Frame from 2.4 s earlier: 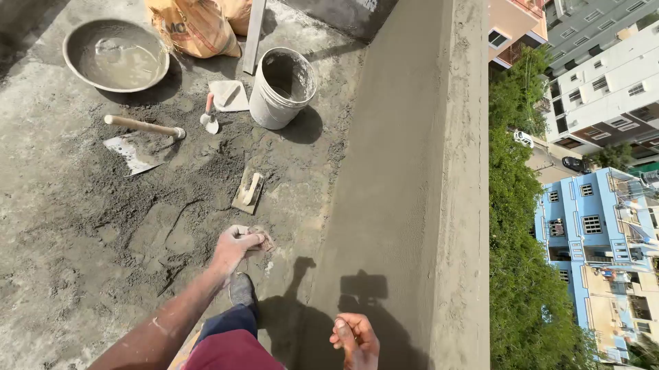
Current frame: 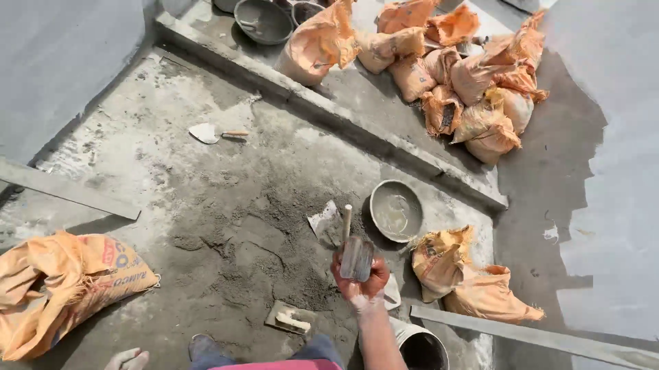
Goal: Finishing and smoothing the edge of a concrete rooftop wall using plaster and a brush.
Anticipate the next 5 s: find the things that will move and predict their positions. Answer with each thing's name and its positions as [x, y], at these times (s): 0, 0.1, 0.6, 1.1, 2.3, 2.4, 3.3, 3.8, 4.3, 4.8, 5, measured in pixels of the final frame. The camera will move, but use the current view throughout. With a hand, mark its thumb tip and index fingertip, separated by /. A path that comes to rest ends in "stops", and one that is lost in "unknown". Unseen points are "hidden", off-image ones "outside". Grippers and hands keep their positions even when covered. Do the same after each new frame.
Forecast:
small metal edging trowel: [356, 259] [300, 249] [37, 232] outside hidden hidden hidden hidden hidden hidden hidden
left hand: [160, 358]/[155, 348] [133, 347]/[123, 339] [8, 272]/outside outside unknown
right hand: [376, 264]/[353, 245] [318, 250]/[299, 228] [57, 217]/[17, 215] outside unknown

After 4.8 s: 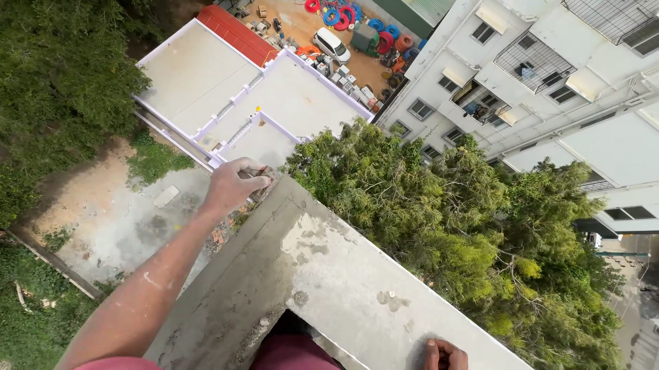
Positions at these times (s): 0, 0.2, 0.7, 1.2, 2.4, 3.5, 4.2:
small metal edging trowel: [265, 184] [283, 180] [280, 187] [184, 278] [268, 205] [177, 263] [279, 191]
left hand: [267, 181]/[262, 170] [285, 178]/[279, 166] [285, 185]/[279, 174] [188, 278]/[187, 259] [272, 205]/[266, 195] [178, 265]/[178, 245] [283, 190]/[278, 178]
right hand: [432, 342]/[438, 348] [432, 341]/[437, 347] [432, 342]/[438, 347] [432, 343]/[438, 349] [432, 345]/[435, 349] [418, 350]/[421, 354] [427, 350]/[428, 353]

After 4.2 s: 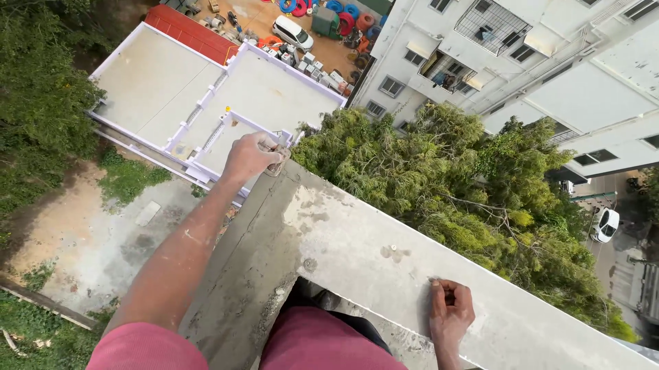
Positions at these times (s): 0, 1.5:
small metal edging trowel: [276, 160] outside
left hand: [280, 157]/[272, 147] outside
right hand: [438, 284]/[439, 287] [448, 296]/[454, 309]

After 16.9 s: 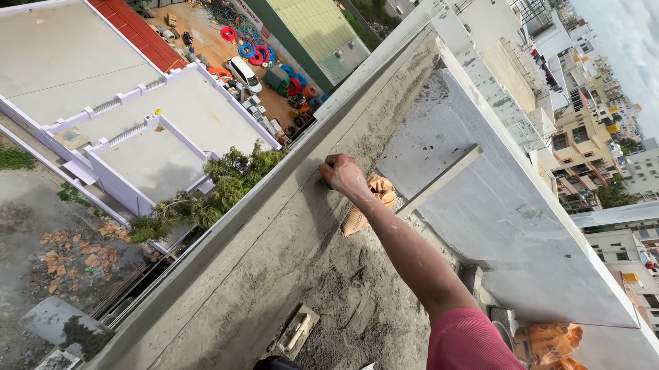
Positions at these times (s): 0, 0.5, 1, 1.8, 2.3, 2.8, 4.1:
small metal edging trowel: [327, 177] [382, 210] [431, 209] [462, 113] [457, 53] [419, 40] [400, 58]
right hand: [323, 166]/[328, 172] [393, 204]/[382, 200] [438, 206]/[430, 201] [461, 116]/[453, 112] [450, 132]/[447, 134] [475, 99]/[474, 102] [466, 92]/[466, 94]

